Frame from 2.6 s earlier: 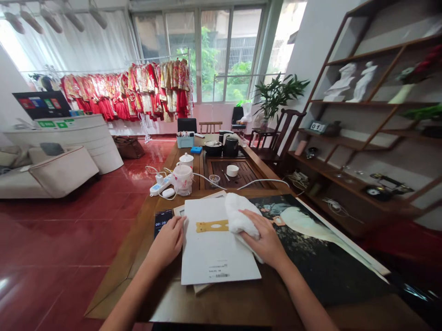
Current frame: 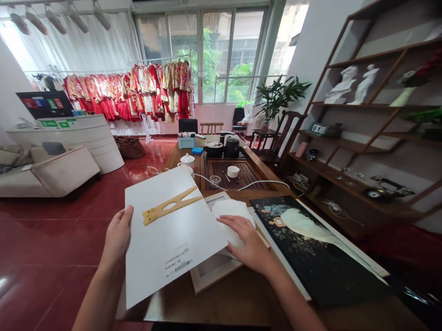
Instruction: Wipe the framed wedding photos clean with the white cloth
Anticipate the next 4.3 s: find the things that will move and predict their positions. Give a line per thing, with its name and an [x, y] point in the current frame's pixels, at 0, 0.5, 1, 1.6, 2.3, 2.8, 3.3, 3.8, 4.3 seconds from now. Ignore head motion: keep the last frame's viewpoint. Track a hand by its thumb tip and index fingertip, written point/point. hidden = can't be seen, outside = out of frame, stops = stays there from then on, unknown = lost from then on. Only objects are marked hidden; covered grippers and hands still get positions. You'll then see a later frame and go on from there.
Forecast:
white cloth: [233, 219] [238, 228] stops
white wedding portrait panel with wooden stand: [169, 228] [243, 247] [339, 272] [320, 250] [314, 247] [314, 246] [312, 247] stops
right hand: [224, 242]/[219, 221] [287, 198]/[256, 204] [373, 237]/[350, 236] [334, 219]/[350, 242] [325, 219]/[335, 235] [331, 219]/[333, 231] stops

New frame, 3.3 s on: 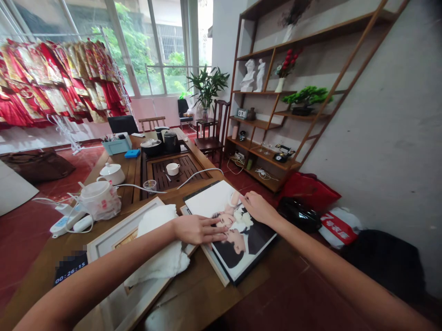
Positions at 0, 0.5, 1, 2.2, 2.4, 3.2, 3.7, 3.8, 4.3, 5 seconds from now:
white cloth: [160, 243] [160, 243] [160, 243] [153, 244] [154, 241] [150, 245] [147, 233] [147, 240] [153, 228] [145, 235]
light wooden picture frame with white mat: [135, 260] [135, 260] [135, 260] [133, 264] [140, 259] [144, 252] [149, 251] stops
left hand: [211, 244]/[223, 241] [212, 249]/[226, 242] [211, 249]/[226, 241] [120, 258]/[129, 243] [123, 249]/[122, 234] [118, 249]/[117, 235] [118, 253]/[120, 234] stops
right hand: [241, 197]/[244, 205] [241, 198]/[245, 204] [240, 199]/[244, 203] [159, 281]/[147, 251] [151, 280]/[139, 248] [135, 285]/[131, 247] [135, 268]/[125, 245] [135, 275]/[125, 254] [141, 256]/[134, 236] [134, 270]/[122, 250]

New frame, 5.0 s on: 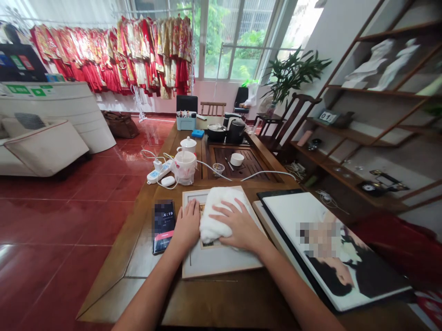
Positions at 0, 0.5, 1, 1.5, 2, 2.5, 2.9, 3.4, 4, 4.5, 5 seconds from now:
white cloth: [222, 214] [220, 213] [222, 218] [218, 222] [222, 226] [226, 215] [240, 212] [243, 226] [242, 221] [240, 207] [243, 216]
right hand: [219, 241]/[209, 219] [216, 235]/[207, 216] [220, 242]/[209, 221] [219, 247]/[206, 228] [226, 256]/[211, 235] [224, 242]/[212, 221] [235, 233]/[226, 213] [241, 253]/[230, 233] [237, 244]/[228, 226] [233, 225]/[227, 208] [237, 237]/[229, 220]

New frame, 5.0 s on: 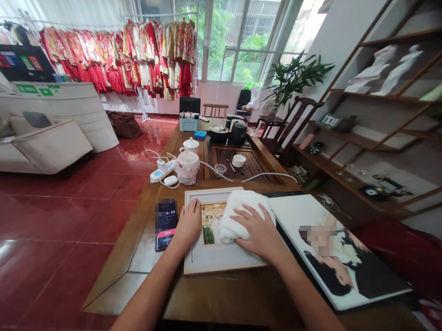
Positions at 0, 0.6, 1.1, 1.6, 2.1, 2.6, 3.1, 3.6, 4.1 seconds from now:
white cloth: [244, 216] [235, 222] [226, 223] [228, 210] [222, 211] [224, 211] [223, 218] [222, 226] [226, 226]
right hand: [238, 236]/[230, 219] [231, 247]/[221, 227] [224, 249]/[213, 228] [223, 233]/[214, 213] [220, 233]/[209, 213] [222, 234]/[211, 215] [225, 244]/[212, 223] [221, 251]/[210, 228] [226, 252]/[214, 230]

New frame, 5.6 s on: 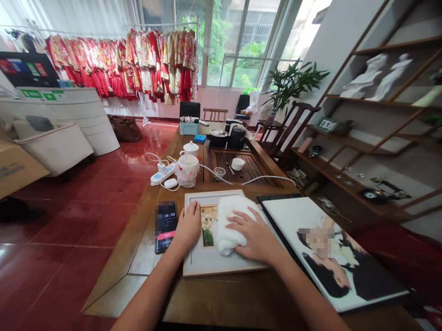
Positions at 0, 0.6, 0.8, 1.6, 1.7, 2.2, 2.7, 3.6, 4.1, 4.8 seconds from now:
white cloth: [238, 224] [246, 229] [241, 214] [235, 215] [234, 211] [234, 226] [229, 229] [223, 219] [221, 228] [220, 229]
right hand: [235, 246]/[225, 231] [244, 252]/[235, 238] [235, 232]/[229, 219] [230, 235]/[222, 219] [227, 232]/[220, 214] [230, 250]/[221, 230] [229, 255]/[217, 235] [220, 244]/[211, 223] [222, 257]/[210, 235] [219, 256]/[207, 236]

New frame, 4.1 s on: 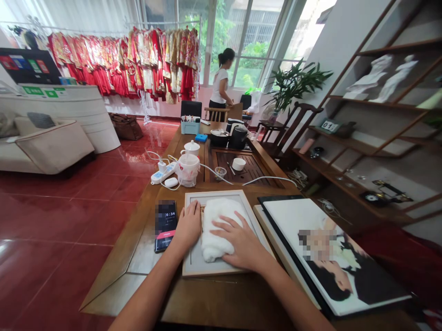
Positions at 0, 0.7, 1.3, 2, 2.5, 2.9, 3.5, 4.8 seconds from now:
white cloth: [222, 228] [221, 229] [225, 230] [226, 230] [225, 212] [229, 235] [230, 215] [236, 219]
right hand: [223, 257]/[210, 235] [220, 256]/[208, 235] [224, 258]/[211, 237] [224, 255]/[213, 235] [218, 232]/[211, 214] [229, 261]/[217, 240] [224, 236]/[217, 217] [232, 241]/[224, 222]

